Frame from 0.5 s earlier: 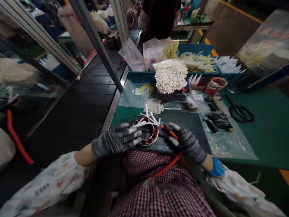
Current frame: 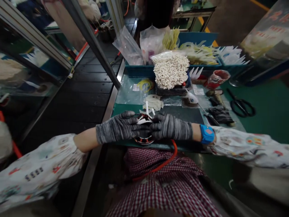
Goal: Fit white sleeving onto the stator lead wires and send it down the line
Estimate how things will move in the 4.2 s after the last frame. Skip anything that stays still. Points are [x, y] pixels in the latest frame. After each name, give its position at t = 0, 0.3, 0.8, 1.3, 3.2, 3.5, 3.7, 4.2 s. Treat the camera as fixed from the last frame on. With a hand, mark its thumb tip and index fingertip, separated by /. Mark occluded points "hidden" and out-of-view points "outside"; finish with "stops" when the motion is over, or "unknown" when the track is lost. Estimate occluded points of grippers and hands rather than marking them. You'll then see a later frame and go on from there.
curved green circuit board: hidden hidden hidden hidden [174, 122] [172, 123] [150, 130] hidden
left hand: [134, 128]/[146, 134] [141, 140]/[146, 134] [165, 125]/[167, 121] [165, 121]/[166, 114] [151, 142]/[152, 133] [147, 140]/[156, 134] [142, 144]/[153, 141] [145, 137]/[146, 113]
right hand: [151, 137]/[146, 135] [161, 134]/[158, 131] [183, 121]/[183, 118] unknown

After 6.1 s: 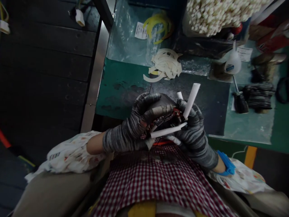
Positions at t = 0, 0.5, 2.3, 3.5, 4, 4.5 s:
black-handled screwdriver: [240, 101] [240, 101] [189, 138] hidden hidden hidden
left hand: [166, 146]/[168, 110] [168, 132]/[160, 110] [169, 138]/[151, 112] unknown
right hand: [164, 130]/[177, 104] [162, 127]/[178, 102] [194, 145]/[179, 136] [192, 154]/[173, 147] [193, 147]/[179, 133] [190, 139]/[180, 131]

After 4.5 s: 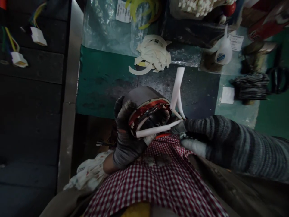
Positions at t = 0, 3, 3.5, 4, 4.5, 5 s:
copper-wound stator with orange cable: [148, 112] hidden [146, 114] [151, 113] [157, 112] [160, 113]
curved green circuit board: hidden hidden hidden hidden [149, 131] [144, 119]

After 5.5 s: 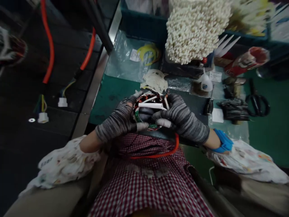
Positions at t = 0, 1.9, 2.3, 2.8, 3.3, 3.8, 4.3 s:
curved green circuit board: [141, 121] [153, 119] [153, 120] [153, 122] [153, 119] [151, 123] [150, 120]
left hand: [150, 122]/[148, 92] [155, 127]/[150, 123] [154, 126]/[154, 122] [155, 127]/[151, 122] [154, 128]/[155, 119] [154, 128]/[152, 122] [134, 120]/[139, 121]
right hand: [153, 118]/[152, 107] [178, 158]/[164, 148] [152, 118]/[150, 113] [155, 119]/[154, 116] [154, 132]/[150, 126] [162, 100]/[157, 97] [148, 106]/[144, 98]

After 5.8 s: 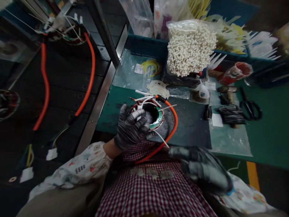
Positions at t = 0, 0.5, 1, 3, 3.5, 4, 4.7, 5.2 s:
copper-wound stator with orange cable: [149, 115] [152, 117] [152, 115] [153, 106] [151, 115] [146, 113] [162, 120] [160, 115]
curved green circuit board: [158, 121] hidden hidden hidden [158, 120] [152, 121] [167, 129] [164, 123]
small white glue bottle: [203, 92] [203, 92] [203, 92] [203, 92] [203, 92] [203, 92] [207, 95] [197, 108]
left hand: [150, 129]/[148, 127] [156, 134]/[153, 127] [157, 133]/[152, 126] [153, 127]/[146, 116] [149, 108]/[147, 99] [145, 108]/[144, 97] [160, 119]/[167, 105] [164, 103]/[164, 100]

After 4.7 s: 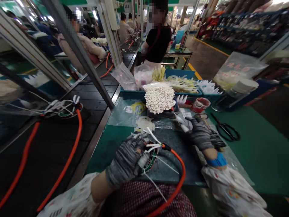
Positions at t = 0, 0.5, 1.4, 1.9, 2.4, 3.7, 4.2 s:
copper-wound stator with orange cable: [145, 154] [146, 149] [144, 163] [147, 161] [155, 152] [149, 153] [145, 160]
curved green circuit board: [150, 163] [150, 156] [150, 166] [152, 163] [157, 155] [153, 162] hidden
small white glue bottle: [184, 124] [177, 137] [154, 179] [162, 171] [169, 163] [182, 125] [182, 125]
left hand: [144, 153]/[149, 140] [147, 137]/[149, 134] [137, 169]/[142, 150] [143, 163]/[147, 146] [157, 146]/[157, 138] [144, 156]/[149, 134] [147, 171]/[140, 144]

